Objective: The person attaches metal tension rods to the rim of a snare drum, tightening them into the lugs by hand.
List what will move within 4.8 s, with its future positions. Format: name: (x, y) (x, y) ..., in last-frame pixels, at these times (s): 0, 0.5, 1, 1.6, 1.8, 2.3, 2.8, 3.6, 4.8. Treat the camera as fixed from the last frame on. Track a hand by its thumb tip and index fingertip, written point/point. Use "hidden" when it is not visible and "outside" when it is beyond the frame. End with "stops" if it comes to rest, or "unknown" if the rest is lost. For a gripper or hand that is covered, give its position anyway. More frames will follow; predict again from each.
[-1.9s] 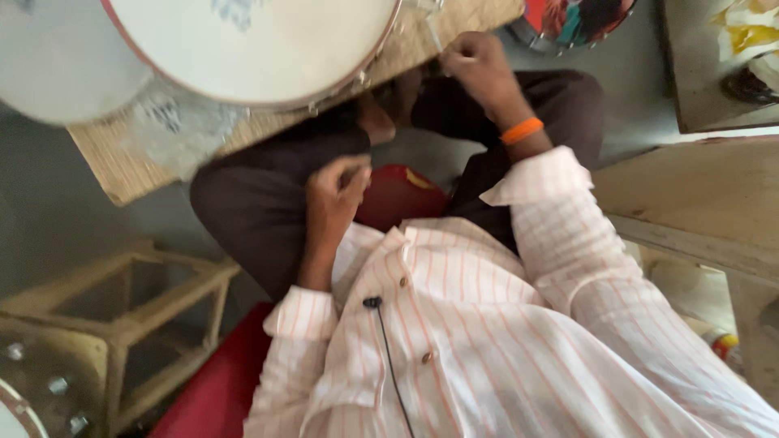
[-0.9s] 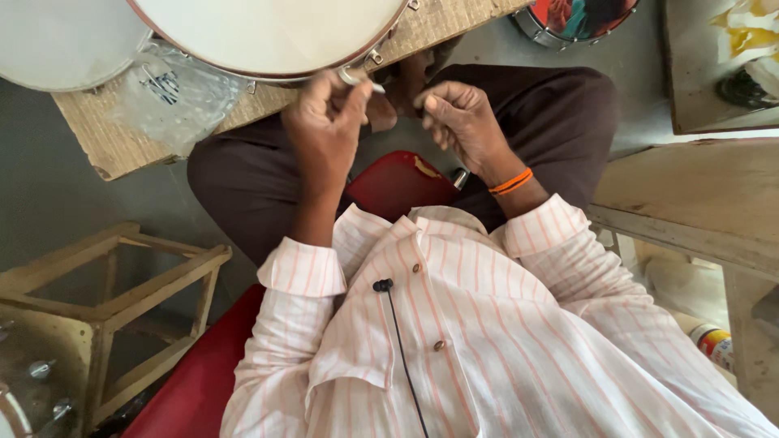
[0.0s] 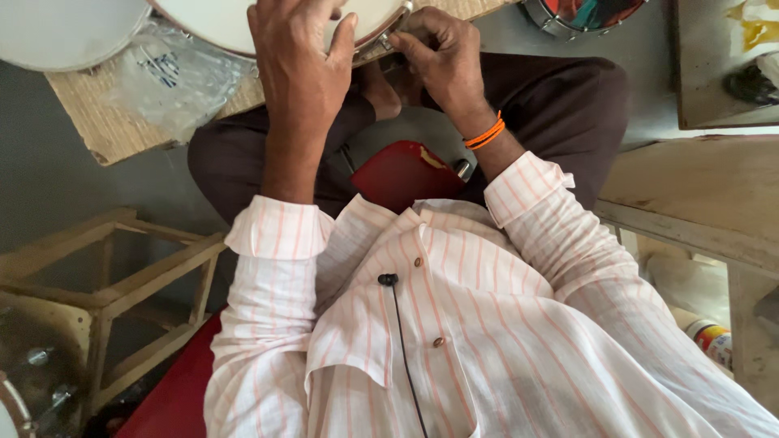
snare drum with white head and red rim: (262, 17) (256, 23) (270, 13) (272, 8) (270, 6) (273, 2) outside outside outside
metal tension rod: (387, 33) (390, 29) (399, 28) (395, 50) (396, 51) (393, 38) stops
left hand: (350, 18)/(340, 4) (381, 28)/(373, 16) (378, 31)/(396, 9) (397, 25)/(392, 24) (396, 26)/(389, 27) (380, 35)/(398, 9) (381, 29)/(399, 5) (397, 21)/(397, 15) (381, 29)/outside
right hand: (392, 34)/(398, 33) (393, 36)/(404, 29) (414, 31)/(406, 28) (401, 53)/(391, 56) (403, 55)/(392, 55) (406, 51)/(396, 50) stops

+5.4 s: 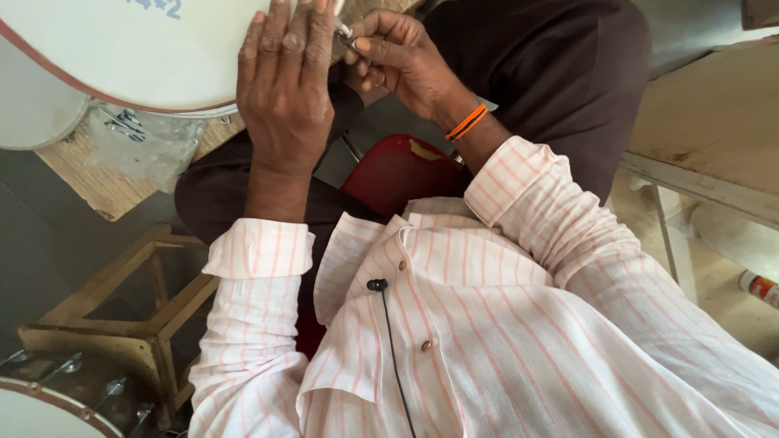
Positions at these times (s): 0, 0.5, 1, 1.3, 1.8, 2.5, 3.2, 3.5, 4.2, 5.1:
snare drum with white head and red rim: (158, 40) (158, 29) (142, 13) (137, 9) outside outside outside outside outside outside
metal tension rod: (342, 29) (338, 23) (337, 22) (333, 22) outside outside outside outside (270, 59) (274, 73)
left hand: (314, 36)/outside (310, 33)/outside (304, 30)/outside (303, 44)/outside (291, 35)/outside outside outside outside (282, 84)/(245, 35) (259, 71)/(244, 62)
right hand: (360, 39)/(354, 38) (353, 22)/(343, 14) (354, 36)/(351, 48) (343, 32)/(349, 46) outside/(322, 13) outside outside outside outside outside

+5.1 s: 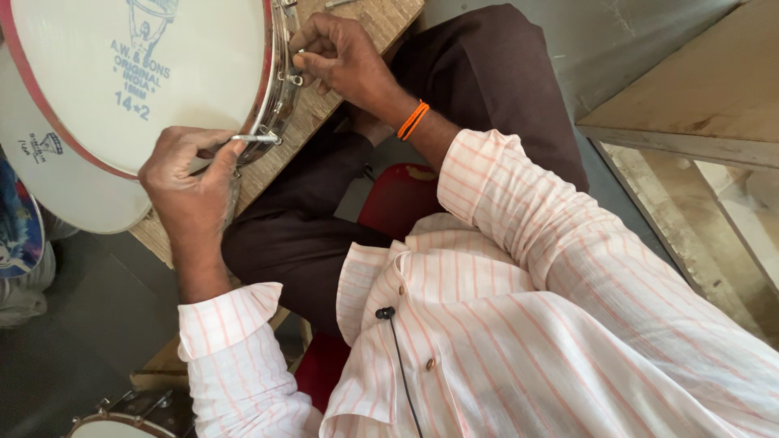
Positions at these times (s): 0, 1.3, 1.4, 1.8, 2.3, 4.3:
snare drum with white head and red rim: (144, 71) (143, 83) (143, 85) (149, 90) (141, 89) (152, 123)
metal tension rod: (253, 137) (286, 73) (286, 75) (299, 86) (279, 90) hidden
left hand: (241, 138)/(228, 135) (276, 80)/(269, 76) (272, 79)/(268, 77) (269, 91)/(272, 81) (267, 88)/(260, 73) (275, 76)/(275, 58)

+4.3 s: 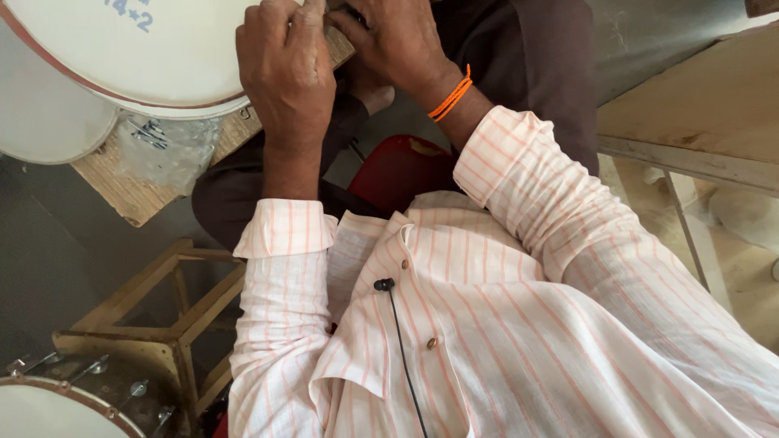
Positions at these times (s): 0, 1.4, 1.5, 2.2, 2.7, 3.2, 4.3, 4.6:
snare drum with white head and red rim: (152, 43) (159, 6) (160, 1) outside outside outside outside (169, 1)
metal tension rod: hidden (339, 25) (339, 20) (335, 17) stops
left hand: (309, 12)/outside (333, 0)/(325, 10) outside/(326, 7) outside/(321, 8) outside/(321, 7) outside/(319, 9) (324, 11)/outside (322, 20)/outside

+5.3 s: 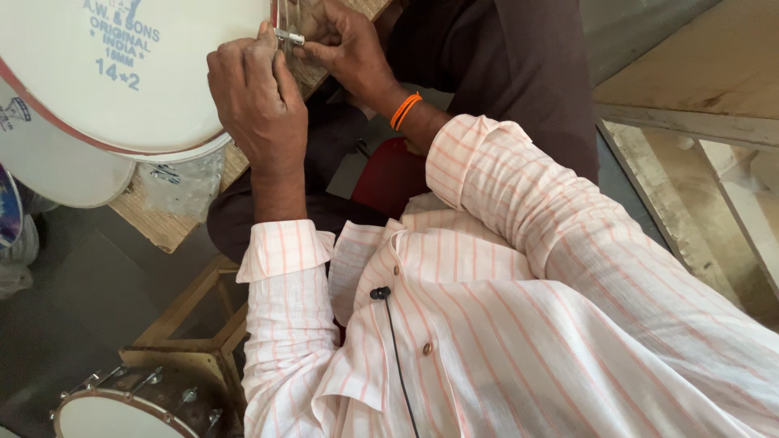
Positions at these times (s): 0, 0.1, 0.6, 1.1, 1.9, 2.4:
snare drum with white head and red rim: (131, 61) (130, 60) (130, 66) (132, 64) (141, 65) outside
metal tension rod: (288, 36) (288, 36) (288, 39) (288, 35) (248, 21) hidden
left hand: (281, 48)/(269, 28) (280, 49)/(269, 28) (278, 49)/(267, 28) (270, 68)/(268, 26) (282, 61)/(191, 8) outside
right hand: (298, 43)/(309, 37) (300, 45)/(310, 40) (310, 36)/(309, 23) (300, 28)/(298, 42) (270, 7)/(291, 61) outside

